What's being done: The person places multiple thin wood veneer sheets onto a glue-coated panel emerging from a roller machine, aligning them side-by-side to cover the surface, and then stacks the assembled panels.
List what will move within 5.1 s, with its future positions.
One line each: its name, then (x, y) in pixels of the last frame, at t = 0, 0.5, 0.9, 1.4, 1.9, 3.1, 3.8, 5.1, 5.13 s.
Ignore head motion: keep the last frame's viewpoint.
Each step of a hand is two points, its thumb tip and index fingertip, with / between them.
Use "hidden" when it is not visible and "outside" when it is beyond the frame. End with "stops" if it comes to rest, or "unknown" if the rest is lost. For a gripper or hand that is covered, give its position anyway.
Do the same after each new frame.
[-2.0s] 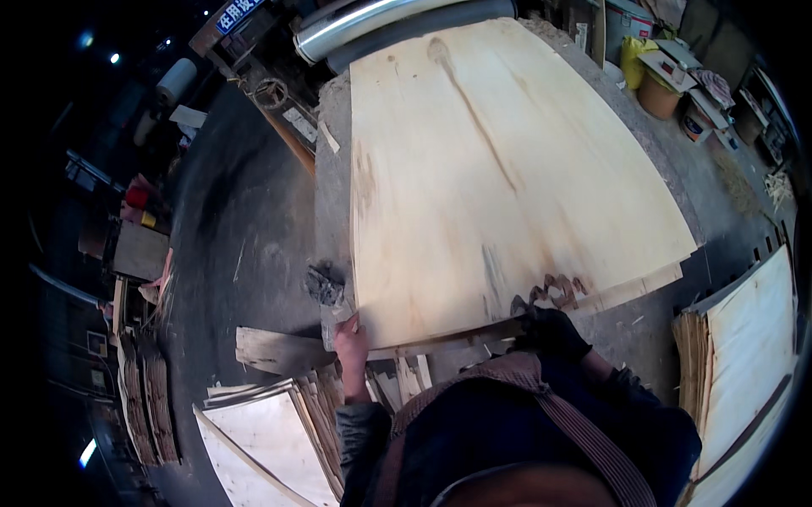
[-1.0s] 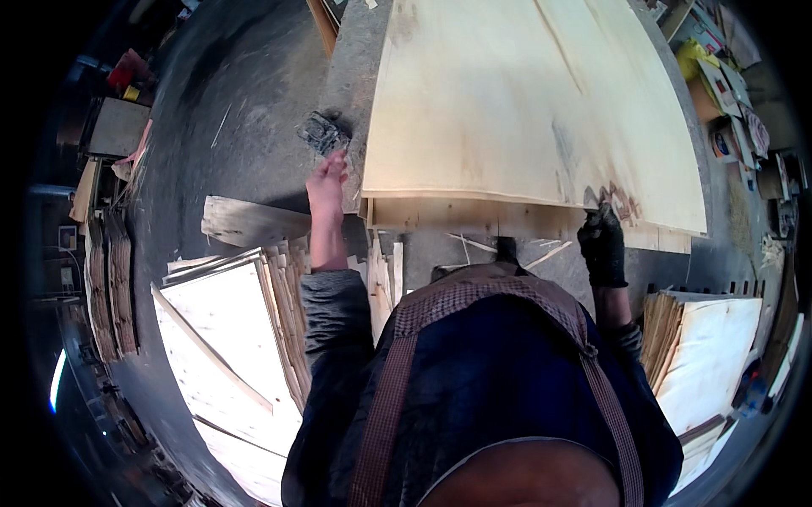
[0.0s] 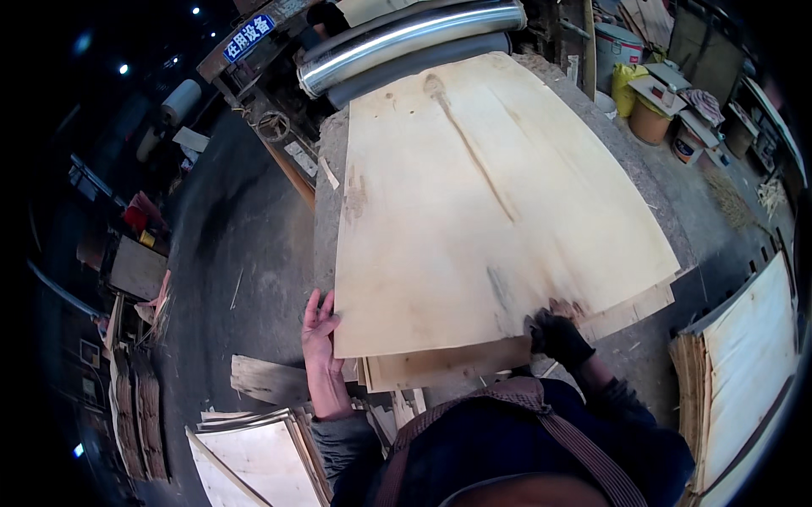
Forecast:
veneer sheet with long brown streak: (480, 196) (466, 129) (439, 97) (439, 97) hidden hidden hidden hidden hidden
veneer sheet with many small knots: (450, 363) (450, 363) (487, 250) (477, 225) (475, 148) hidden hidden hidden hidden
knotty veneer sheet with long cracks: hidden hidden hidden (450, 374) (450, 374) (485, 201) (445, 113) hidden hidden
veneer sheet with split end: hidden hidden hidden hidden hidden (483, 347) (483, 267) (471, 143) (471, 136)
left hand: (340, 320)/(323, 293) (398, 362)/(374, 348) (378, 356)/(366, 334) (346, 359)/(337, 339) (390, 378)/(363, 363) (356, 359)/(339, 345) (362, 365)/(357, 356) (403, 358)/(379, 342) (404, 358)/(380, 342)
right hand: (540, 314)/(534, 322) (483, 238)/(477, 237) (512, 359)/(501, 362) (545, 333)/(537, 338) (501, 235)/(496, 238) (519, 310)/(513, 316) (510, 343)/(498, 343) (508, 221)/(504, 222) (505, 219)/(502, 219)

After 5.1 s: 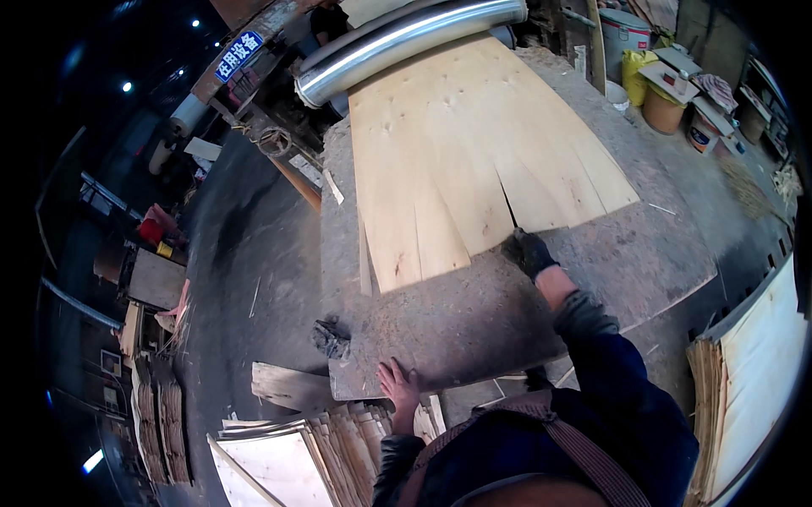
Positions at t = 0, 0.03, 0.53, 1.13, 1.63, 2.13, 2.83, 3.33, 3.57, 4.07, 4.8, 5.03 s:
veneer sheet with split end: (472, 152) (472, 145) (445, 109) hidden hidden hidden hidden hidden hidden hidden hidden hidden
left hand: (414, 374)/(390, 359) (415, 374)/(390, 359) (410, 358)/(387, 345) (523, 394)/(522, 385) (671, 491)/(673, 483) unknown
right hand: (516, 233)/(512, 234) (513, 230)/(510, 231) (596, 414)/(590, 406) outside unknown

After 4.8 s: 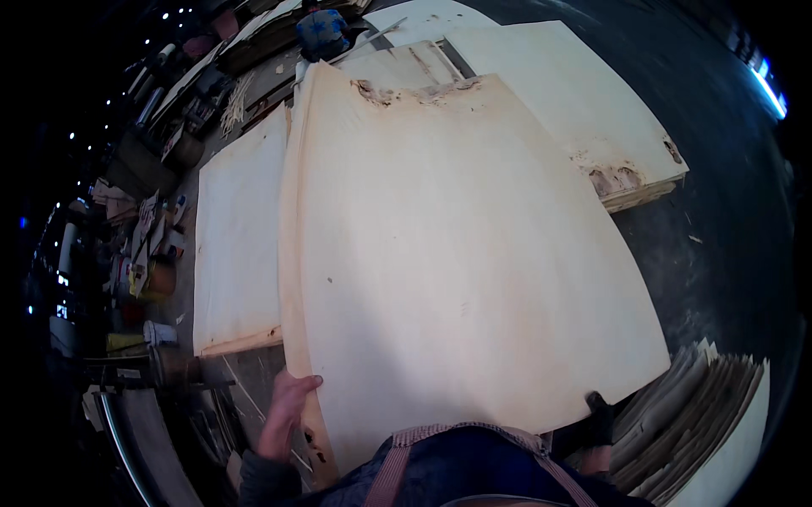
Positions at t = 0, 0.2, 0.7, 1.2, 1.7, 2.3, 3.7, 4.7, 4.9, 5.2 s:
veneer bundle with ragged dark edge: (457, 253) (379, 315) (280, 384) (223, 450) (235, 452) (224, 433) (163, 451) stops
left hand: (318, 381)/(316, 363) (290, 428)/(286, 413) (303, 496)/(305, 491) outside outside outside (246, 484)/(245, 479) (194, 312)/(196, 312) (184, 302)/(190, 305) (185, 312)/(190, 310)
right hand: (592, 396)/(588, 392) (572, 405)/(574, 399) (441, 387)/(433, 383) (299, 453)/(297, 453) (300, 461)/(298, 460) (291, 454)/(288, 449) (212, 427)/(210, 424) (229, 330)/(230, 335) (224, 324)/(222, 332) (243, 337)/(244, 342)

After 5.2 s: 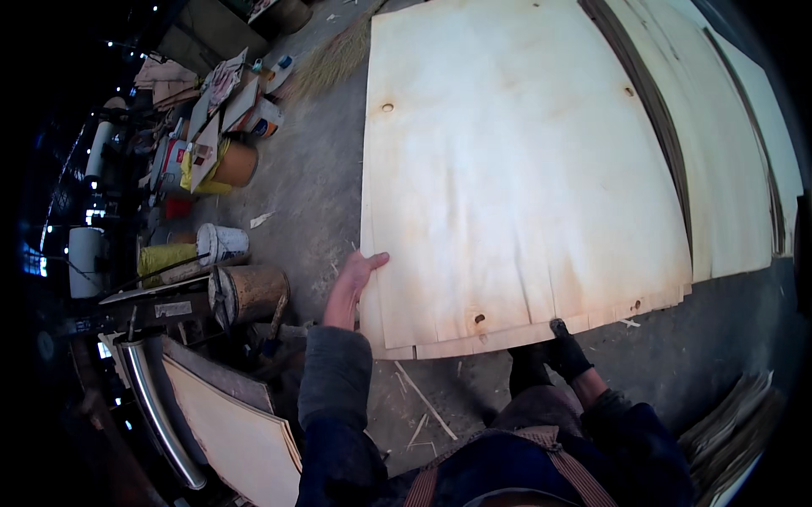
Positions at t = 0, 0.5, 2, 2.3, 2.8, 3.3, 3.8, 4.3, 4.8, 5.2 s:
bundle of pale smooth veneer sheets: (514, 177) (515, 290) outside outside outside (262, 454) (260, 459) (251, 449) stops
veneer sheet with dark round knots: hidden hidden hidden hidden (181, 457) (181, 457) (181, 457) (181, 457) (181, 457) (326, 307)
left hand: (387, 258)/(390, 251) (384, 429)/(382, 415) outside outside outside outside outside (257, 443)/(243, 432) (254, 427)/(244, 427) (253, 432)/(247, 426)
right hand: (556, 323)/(539, 326) (632, 397)/(636, 389) outside outside (230, 472)/(229, 462) (239, 397)/(241, 390) (236, 401)/(230, 384) (447, 357)/(458, 343) (457, 304)/(467, 299) (400, 335)/(401, 331)

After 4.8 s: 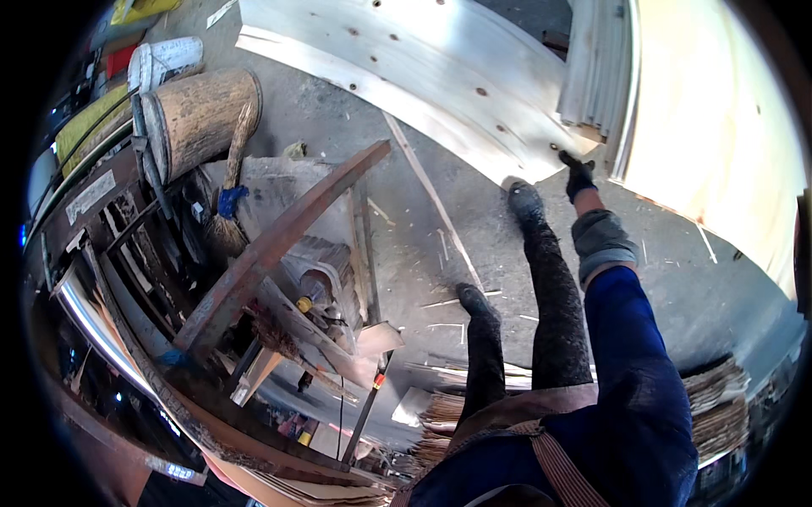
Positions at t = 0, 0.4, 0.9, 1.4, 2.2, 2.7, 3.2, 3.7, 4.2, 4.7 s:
bundle of pale smooth veneer sheets: (254, 475) (254, 475) (254, 475) (254, 475) (254, 475) (254, 475) (254, 475) (254, 475) (261, 439) (245, 445)
veneer sheet with dark round knots: (419, 70) (389, 98) (257, 298) (412, 425) outside (283, 496) (243, 488) (210, 463) (205, 484) (205, 484)
left hand: (226, 456)/(208, 443) (229, 462)/(212, 439) (222, 478)/(178, 426) outside outside (337, 494)/(332, 485) (314, 488)/(308, 483) (326, 465)/(318, 463) (333, 482)/(323, 476) (335, 500)/(324, 494)
right hand: (563, 153)/(573, 149) (513, 206)/(505, 193) outside outside outside outside outside (243, 458)/(246, 457) (334, 491)/(342, 487) (322, 500)/(337, 502)

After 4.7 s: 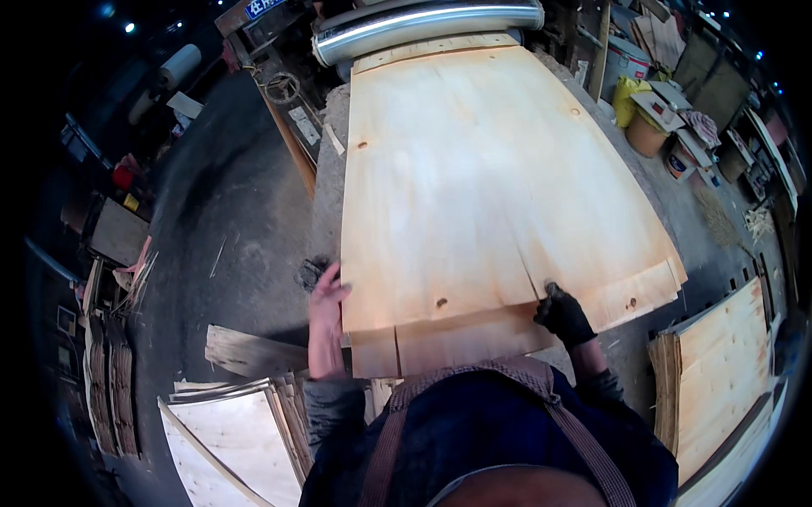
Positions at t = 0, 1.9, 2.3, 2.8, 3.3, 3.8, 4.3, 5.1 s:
pale veneer sheet with orange edge: (463, 336) (497, 188) (484, 124) (454, 82) (454, 82) hidden hidden hidden
pale veneer sheet with central split: hidden (443, 357) (443, 357) (499, 227) (489, 202) (493, 147) (460, 90) hidden
pale veneer sheet with split and knot: hidden hidden hidden hidden hidden (491, 305) (496, 241) (497, 197)
left hand: (346, 287)/(339, 265) (330, 295)/(322, 277) (376, 331)/(350, 315) (369, 330)/(357, 305) (338, 307)/(323, 275) (373, 339)/(355, 325) (374, 341)/(363, 319) (341, 324)/(334, 310)
right hand: (555, 282)/(552, 299) (562, 314)/(559, 325) (511, 201)/(503, 198) (510, 308)/(493, 305) (556, 332)/(547, 341) (510, 234)/(504, 238) (501, 294)/(488, 289) (552, 304)/(543, 311)

